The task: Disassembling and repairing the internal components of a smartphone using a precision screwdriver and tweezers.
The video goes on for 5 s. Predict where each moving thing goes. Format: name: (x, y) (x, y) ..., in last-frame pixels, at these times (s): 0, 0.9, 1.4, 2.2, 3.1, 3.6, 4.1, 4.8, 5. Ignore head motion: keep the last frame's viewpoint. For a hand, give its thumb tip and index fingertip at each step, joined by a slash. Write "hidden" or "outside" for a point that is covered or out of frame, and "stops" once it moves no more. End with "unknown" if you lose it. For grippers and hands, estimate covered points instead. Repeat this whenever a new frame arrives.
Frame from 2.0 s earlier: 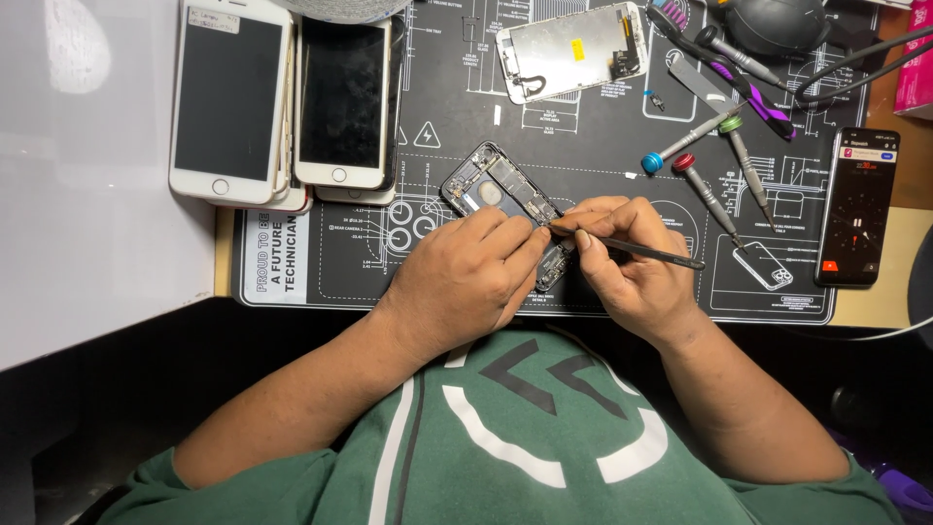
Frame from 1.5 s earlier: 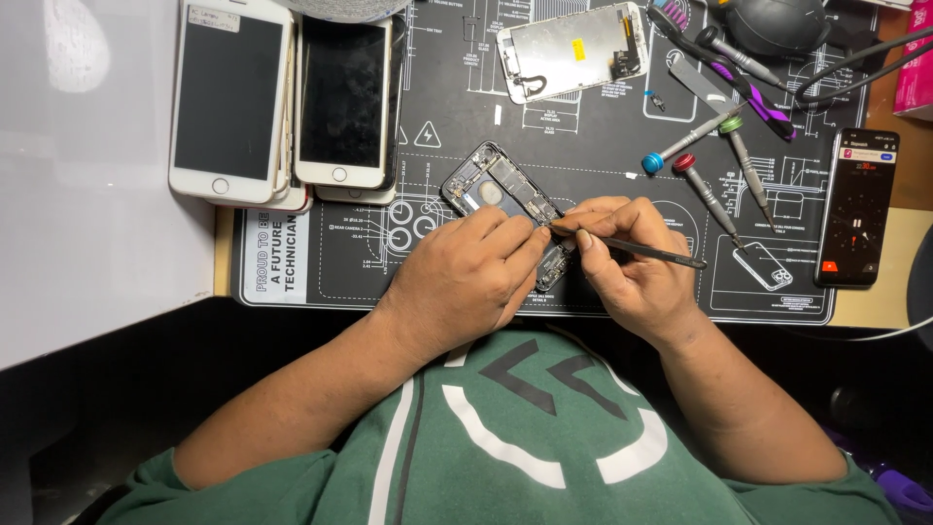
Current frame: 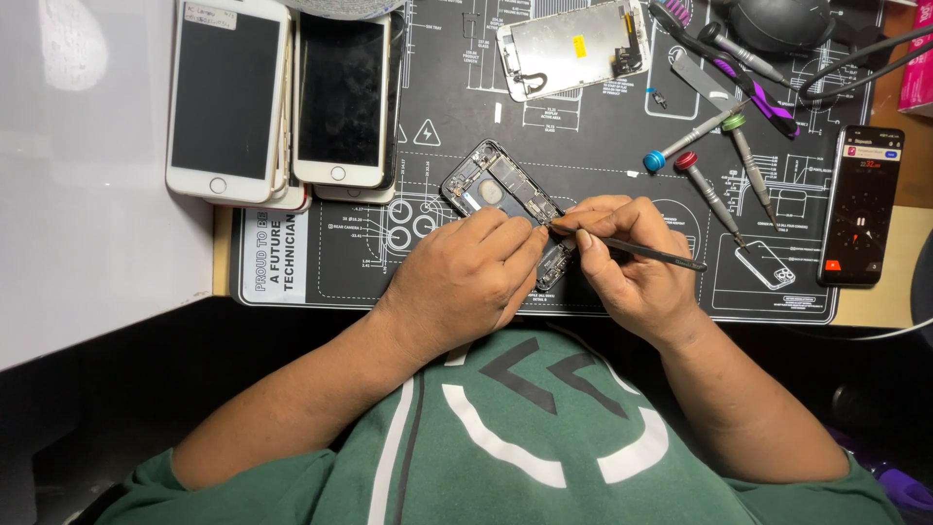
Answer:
opened smartphone chassis: (510, 209) (512, 207) (511, 207) (512, 207) (517, 208) (523, 208) (526, 226) (540, 193) (547, 196)
black tweezers: (631, 248) (632, 248) (631, 249) (631, 249) (662, 230) (682, 231) (697, 230) (742, 247) (762, 213)
left hand: (536, 255)/(531, 239) (537, 252)/(529, 240) (538, 253)/(530, 239) (538, 253)/(529, 239) (537, 245)/(541, 222) (536, 242)/(550, 221) (521, 264)/(548, 169) (555, 242)/(558, 147) (553, 235)/(567, 171)
right hand: (578, 230)/(590, 237) (580, 229)/(594, 236) (580, 230)/(592, 235) (575, 230)/(588, 239) (614, 215)/(621, 220) (632, 215)/(648, 215) (653, 214)/(670, 214) (699, 210)/(706, 205) (726, 242)/(769, 163)

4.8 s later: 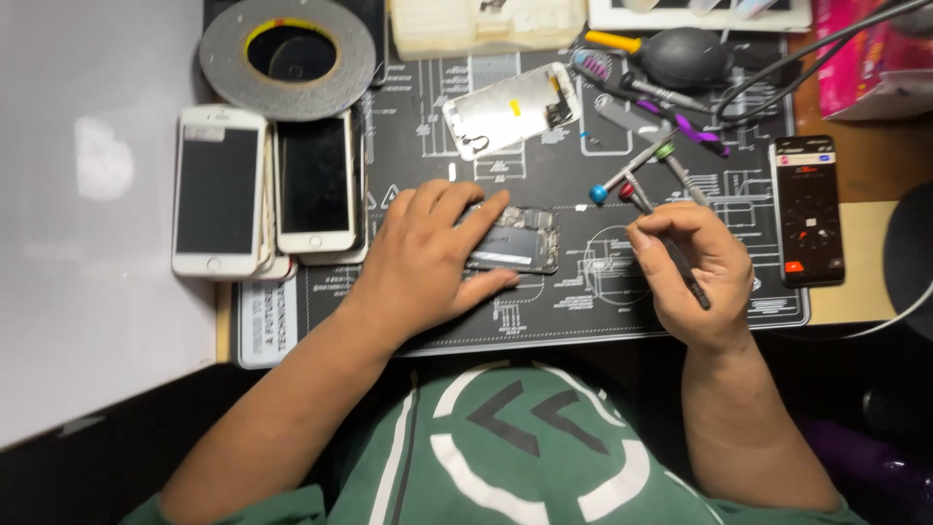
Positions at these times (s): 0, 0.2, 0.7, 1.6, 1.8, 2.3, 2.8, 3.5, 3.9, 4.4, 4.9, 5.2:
black tweezers: (679, 262) (691, 230) (592, 223) (596, 242) stops
red-capped precision screwdriver: (640, 204) (640, 204) (640, 204) (640, 204) (657, 220) (706, 5) outside outside (570, 65) (519, 118) stops
left hand: (516, 278)/(504, 196) (512, 272)/(515, 216) (510, 263)/(513, 199) (494, 270)/(498, 169) (492, 264)/(493, 167) (498, 264)/(497, 184) (497, 265)/(496, 183) (497, 266)/(495, 186) (468, 205)/(461, 170) (461, 193)/(458, 186) (459, 194)/(454, 199) (459, 194)/(454, 200)
right hand: (640, 234)/(645, 229) (669, 259)/(691, 186) (596, 249)/(575, 227) (704, 212)/(692, 206) (672, 232)/(667, 216) (684, 9)/outside (582, 1)/outside outside (547, 85)/(546, 67) (509, 137)/(502, 117) stops

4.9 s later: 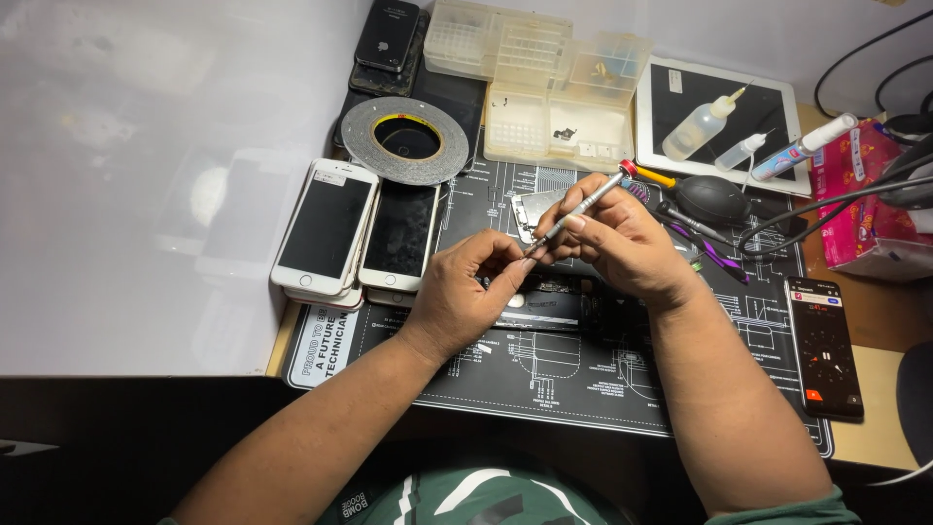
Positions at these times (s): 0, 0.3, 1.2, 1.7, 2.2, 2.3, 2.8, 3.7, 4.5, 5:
red-capped precision screwdriver: (582, 209) (582, 209) (644, 261) (633, 264) (630, 265) (630, 266) (625, 274) (600, 268) (604, 269) (610, 265)
left hand: (526, 261)/(521, 265) (527, 261)/(521, 265) (547, 303)/(546, 289) (551, 313)/(541, 288) (548, 313)/(539, 288) (546, 313)/(538, 288) (555, 330)/(539, 248) (493, 256)/(484, 192) (508, 262)/(517, 217) (542, 316)/(543, 295)
right hand: (573, 222)/(566, 207) (574, 221)/(567, 207) (621, 267)/(622, 258) (606, 271)/(608, 263) (602, 273)/(606, 267) (602, 274)/(605, 267) (595, 283)/(599, 273) (593, 286)/(634, 224) (596, 274)/(611, 244) (608, 280)/(632, 233)

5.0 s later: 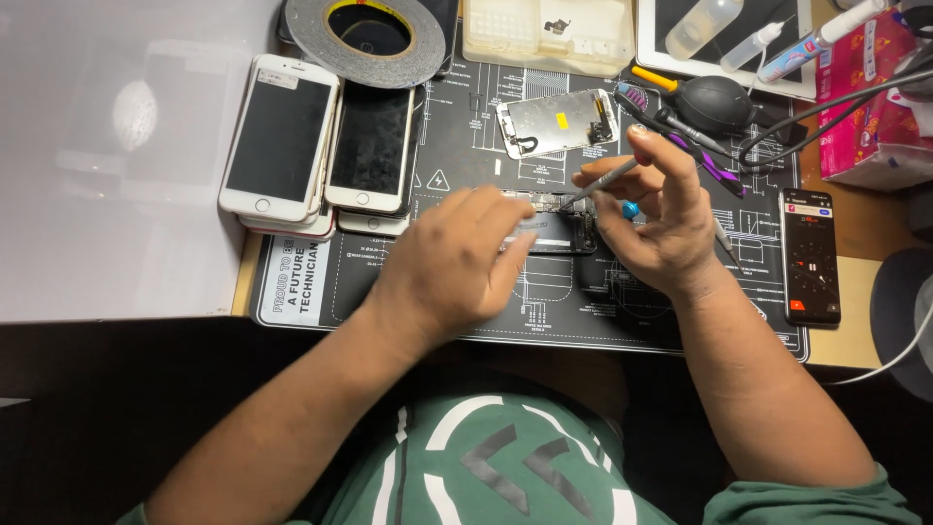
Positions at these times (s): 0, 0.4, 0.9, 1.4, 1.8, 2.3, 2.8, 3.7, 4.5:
opened smartphone chassis: (536, 223) (536, 223) (536, 223) (509, 215) (502, 216) (496, 217) (487, 224) stops
red-capped precision screwdriver: (605, 178) (607, 177) (569, 172) (517, 178) (513, 179) (515, 182) (516, 210) (518, 214) (526, 179)
left hand: (530, 239)/(530, 216) (517, 283)/(509, 259) (483, 267)/(478, 229) (482, 271)/(472, 235) (484, 271)/(471, 234) (482, 271)/(471, 235) (470, 257)/(460, 248) (463, 259)/(460, 261) (469, 261)/(463, 241)
right hand: (600, 197)/(632, 138) (588, 197)/(638, 126) (549, 188)/(606, 122) (510, 190)/(536, 141) (504, 191)/(528, 144) (508, 194)/(534, 149) (509, 226)/(547, 158) (512, 233)/(548, 167) (516, 192)/(547, 140)

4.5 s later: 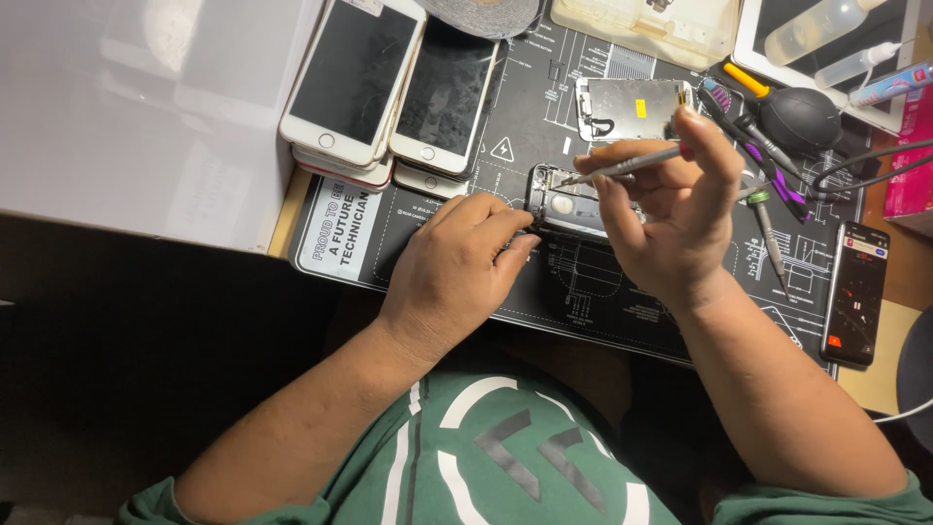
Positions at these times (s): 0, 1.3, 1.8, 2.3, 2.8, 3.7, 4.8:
red-capped precision screwdriver: (627, 166) (606, 174) (602, 172) (601, 172) (606, 170) (588, 167) (585, 157)
left hand: (530, 242)/(529, 220) (530, 241)/(528, 239) (528, 243)/(527, 238) (530, 245)/(527, 240) (530, 244)/(528, 236) stops
right hand: (603, 179)/(673, 128) (589, 184)/(638, 147) (586, 180)/(635, 141) (584, 182)/(630, 145) (593, 181)/(642, 140) (572, 177)/(613, 134) (580, 150)/(602, 112)

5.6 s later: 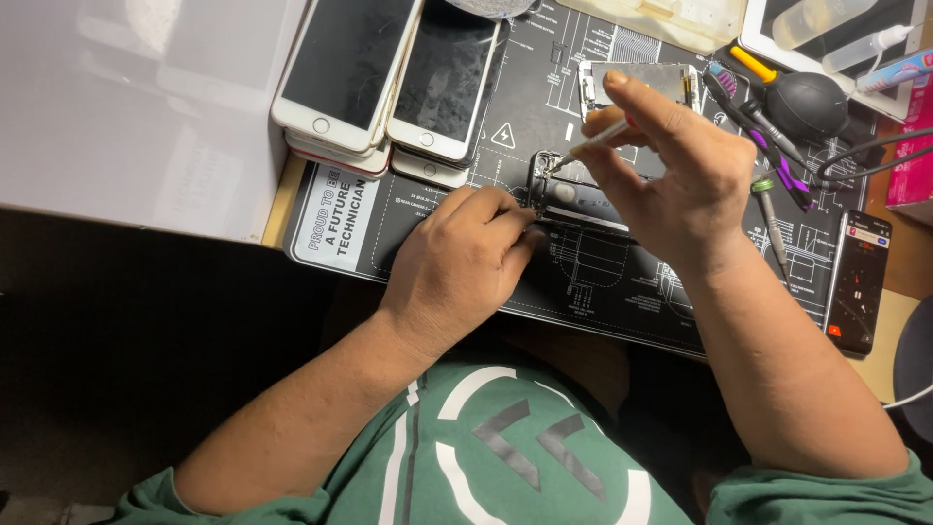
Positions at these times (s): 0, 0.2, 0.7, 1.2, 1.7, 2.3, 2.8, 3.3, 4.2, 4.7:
right hand: (572, 144)/(611, 85) (593, 135)/(606, 83) (593, 131)/(614, 76) (598, 137)/(617, 80) (586, 135)/(601, 94) (596, 132)/(627, 80) (604, 129)/(627, 72) (598, 133)/(624, 79) (581, 133)/(618, 90) (596, 134)/(637, 78)

